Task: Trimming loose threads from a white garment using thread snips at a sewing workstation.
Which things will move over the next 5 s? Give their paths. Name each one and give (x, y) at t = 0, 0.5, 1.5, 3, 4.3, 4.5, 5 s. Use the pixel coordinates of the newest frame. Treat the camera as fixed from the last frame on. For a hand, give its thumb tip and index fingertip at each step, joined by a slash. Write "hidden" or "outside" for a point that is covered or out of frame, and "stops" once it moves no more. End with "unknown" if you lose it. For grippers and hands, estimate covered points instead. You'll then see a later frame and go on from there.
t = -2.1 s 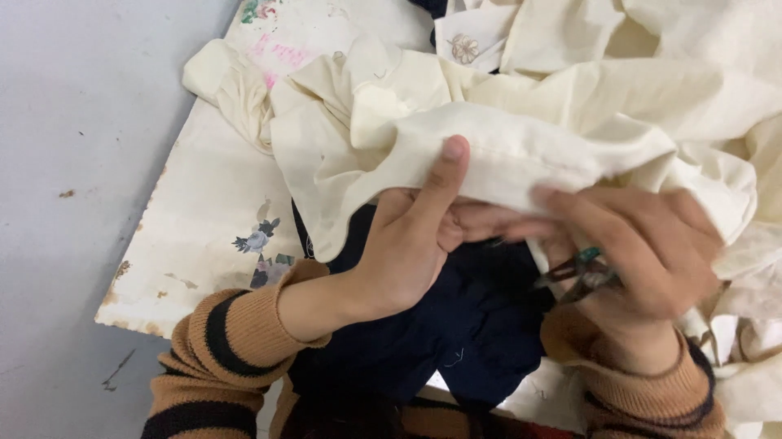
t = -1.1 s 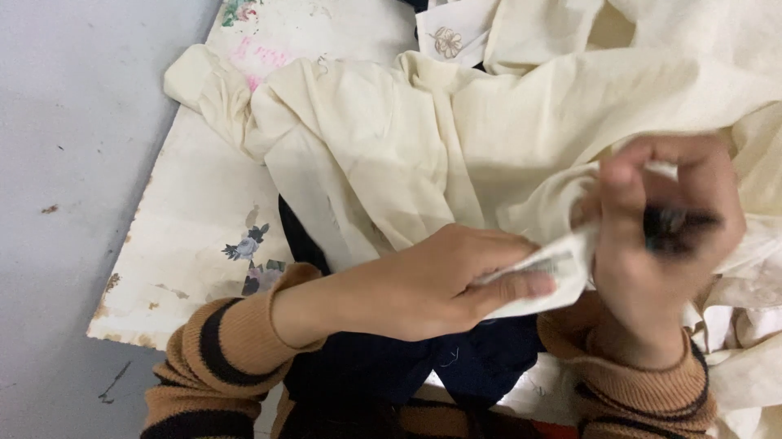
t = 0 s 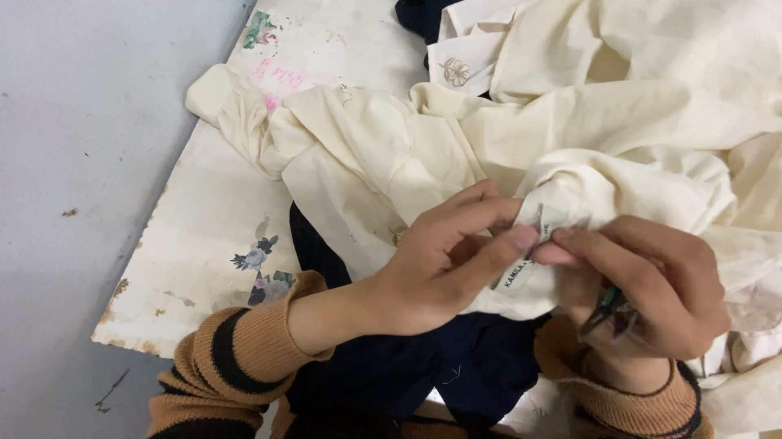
cream-white shirt: (538, 165) (532, 161) (528, 160) (523, 161) (537, 152) (545, 141) (537, 139)
green-handled thread snips: (611, 310) (555, 361) (697, 305) (583, 290) (716, 337) (580, 290) (664, 316)
left hand: (524, 238)/(549, 232) (498, 204)/(523, 199) (531, 283)/(547, 264) (516, 254)/(521, 280) (514, 248)/(520, 255) (525, 330)/(555, 194) (460, 250)/(513, 241)
right hand: (542, 250)/(573, 230) (524, 339)/(520, 323) (609, 248)/(609, 261) (622, 255)/(597, 274) (616, 324)/(618, 281) (539, 269)/(540, 262) (597, 277)/(579, 291)

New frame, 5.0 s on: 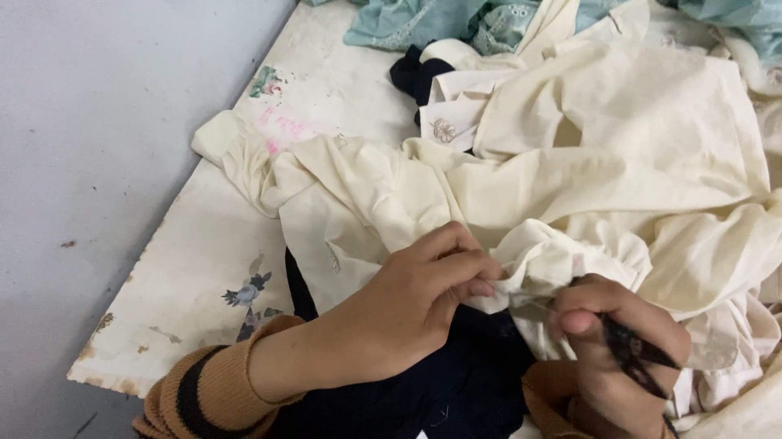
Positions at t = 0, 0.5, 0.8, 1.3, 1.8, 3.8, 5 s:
cream-white shirt: (519, 201) (530, 209) (528, 209) (520, 207) (517, 210) (523, 216) (505, 209)
green-handled thread snips: (628, 349) (766, 269) (593, 327) (553, 408) (638, 428) (663, 336) (563, 330)
left hand: (458, 291)/(503, 284) (472, 262)/(458, 293) (498, 283)/(511, 293) (510, 314)/(519, 294) (513, 317)/(516, 307) (485, 261)/(454, 297) (498, 320)/(489, 297)
right hand: (573, 315)/(560, 329) (772, 317)/outside (562, 308)/(552, 294) (522, 326)/(526, 318) (595, 380)/(581, 368) (606, 302)/(581, 310) (503, 328)/(506, 287)

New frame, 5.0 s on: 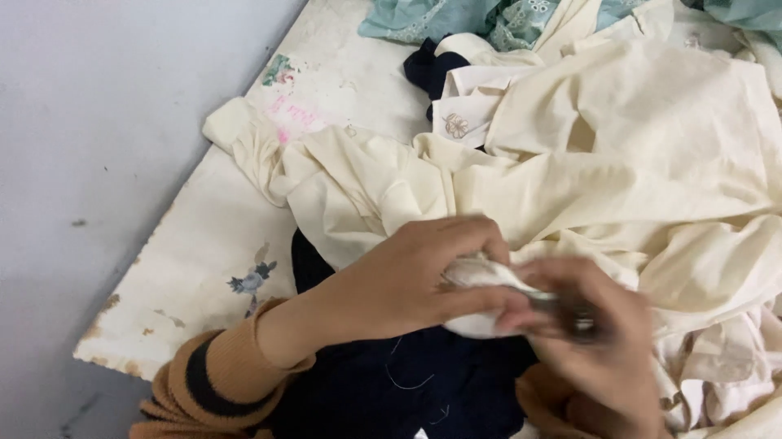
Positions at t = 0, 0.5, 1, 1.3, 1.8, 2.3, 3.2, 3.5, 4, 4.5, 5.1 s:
cream-white shirt: (525, 195) (526, 195) (528, 197) (533, 194) (528, 196) (536, 199) (528, 194) (532, 198) (534, 203) (539, 203) (539, 208)
green-handled thread snips: (579, 322) (689, 257) (590, 332) (623, 321) (642, 279) (596, 298) (629, 354) (693, 354) (579, 380) (601, 369) (632, 373)
left hand: (516, 306)/(506, 283) (471, 261)/(478, 271) (520, 331)/(499, 317) (524, 318)/(494, 297) (511, 299)/(557, 282) (516, 298)/(568, 286) (500, 272)/(526, 273) (502, 305)/(531, 306) (489, 313)/(542, 286) (527, 294)/(541, 276) (550, 305)/(555, 291)
right hand: (516, 318)/(521, 277) (623, 247)/(624, 234) (515, 297)/(523, 288) (539, 294)/(544, 299) (654, 298)/(636, 260) (575, 285)/(588, 283) (535, 312)/(579, 291) (640, 283)/(623, 298) (553, 291)/(550, 299) (542, 292)/(569, 278) (603, 290)/(579, 311)

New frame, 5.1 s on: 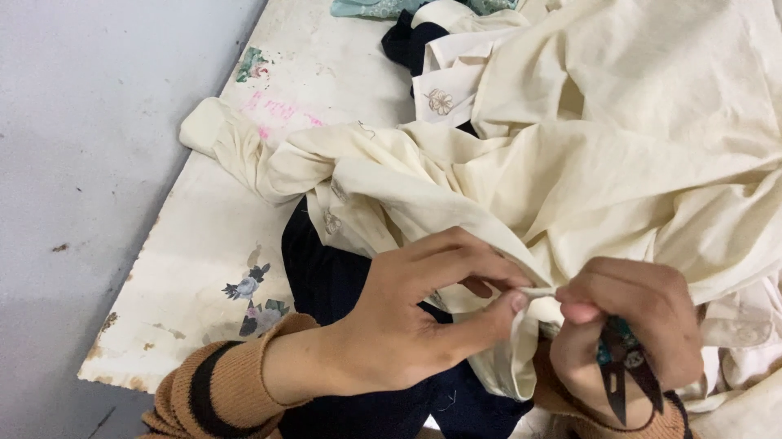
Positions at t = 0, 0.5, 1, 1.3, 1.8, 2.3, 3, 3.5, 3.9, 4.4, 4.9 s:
green-handled thread snips: (626, 363) (625, 303) (666, 300) (597, 349) (577, 276) (650, 351) (631, 341) (603, 263) (696, 170) (735, 352) (571, 282)
left hand: (528, 299)/(532, 283) (506, 298)/(516, 284) (524, 303)/(535, 293) (527, 314)/(539, 285) (521, 297)/(521, 277) (511, 295)/(520, 280) (523, 319)/(523, 301) (501, 279)/(505, 263) (496, 265)/(494, 250) (466, 250)/(458, 236) (484, 287)/(485, 261)
right hand: (590, 273)/(566, 297) (623, 293)/(629, 281) (606, 360)/(631, 237) (555, 276)/(569, 289) (553, 285)/(574, 247) (626, 275)/(586, 290) (554, 307)/(555, 320) (562, 262)/(566, 265) (688, 156)/(700, 149) (691, 342)/(680, 332) (573, 257)/(575, 269)

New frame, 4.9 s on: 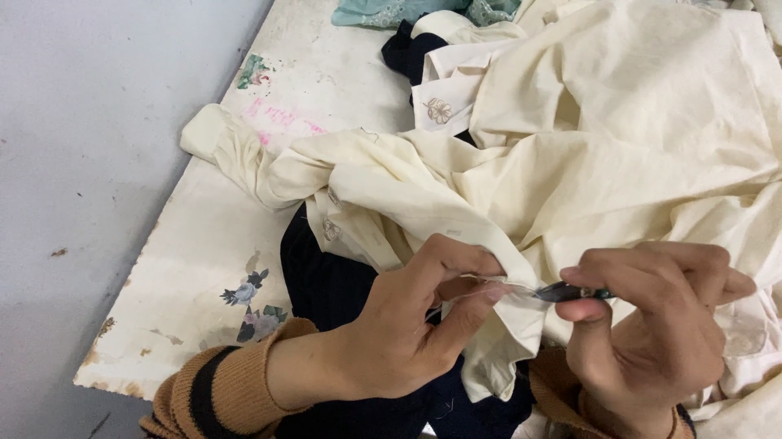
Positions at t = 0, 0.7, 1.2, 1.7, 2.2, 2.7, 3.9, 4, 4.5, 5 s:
cream-white shirt: (513, 195) (505, 201) (515, 205) (518, 211) (535, 209) (530, 187) (500, 198) (493, 202) (509, 206) (503, 197)
green-handled thread snips: (574, 293) (618, 323) (604, 354) (642, 351) (776, 371) (682, 322) (728, 348) (710, 353) (603, 385) (697, 310)
left hand: (488, 296)/(489, 271) (497, 325)/(520, 259) (413, 201)/(401, 137) (479, 333)/(424, 310) (427, 317)/(399, 354) (518, 357)/(490, 361) (449, 231)/(461, 247) (460, 265)/(462, 287) (495, 307)/(521, 294) (495, 297)/(469, 296)
right hand: (576, 267)/(578, 279) (521, 326)/(530, 295) (532, 357)/(535, 335) (552, 384)/(543, 321) (712, 298)/(724, 309) (654, 270)/(666, 266) (701, 353)/(590, 327) (664, 311)/(613, 291) (548, 292)/(561, 290) (645, 265)/(663, 245)

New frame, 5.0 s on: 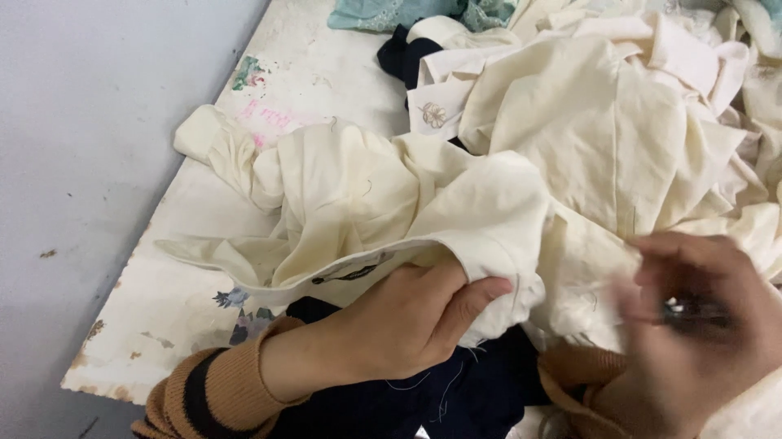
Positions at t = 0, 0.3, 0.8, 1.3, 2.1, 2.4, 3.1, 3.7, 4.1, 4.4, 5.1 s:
cream-white shirt: (501, 201) (503, 209) (503, 205) (498, 209) (461, 190) (467, 192) (465, 201) (461, 211) (459, 214) (463, 214) (456, 213)
green-handled thread snips: (687, 312) (581, 287) (564, 292) (583, 281) (525, 291) (527, 356) (583, 339) (575, 309) (556, 310) (615, 339) (566, 307)
left hand: (493, 299)/(468, 299) (499, 304)/(494, 301) (502, 303)/(490, 302) (495, 279)/(476, 298) (440, 225)/(441, 176) (467, 258)/(438, 169) (524, 370)/(480, 299) (477, 311)/(454, 321) (475, 310)/(456, 320) (477, 311)/(457, 319) (464, 291)/(447, 312)
right hand: (637, 268)/(655, 249) (571, 287)/(587, 260) (582, 264)/(573, 273) (599, 266)/(600, 261) (507, 296)/(512, 279) (468, 303)/(495, 289) (558, 275)/(531, 289) (566, 323)/(581, 278) (548, 308)/(562, 287) (581, 338)/(585, 289) (563, 320)/(571, 276)

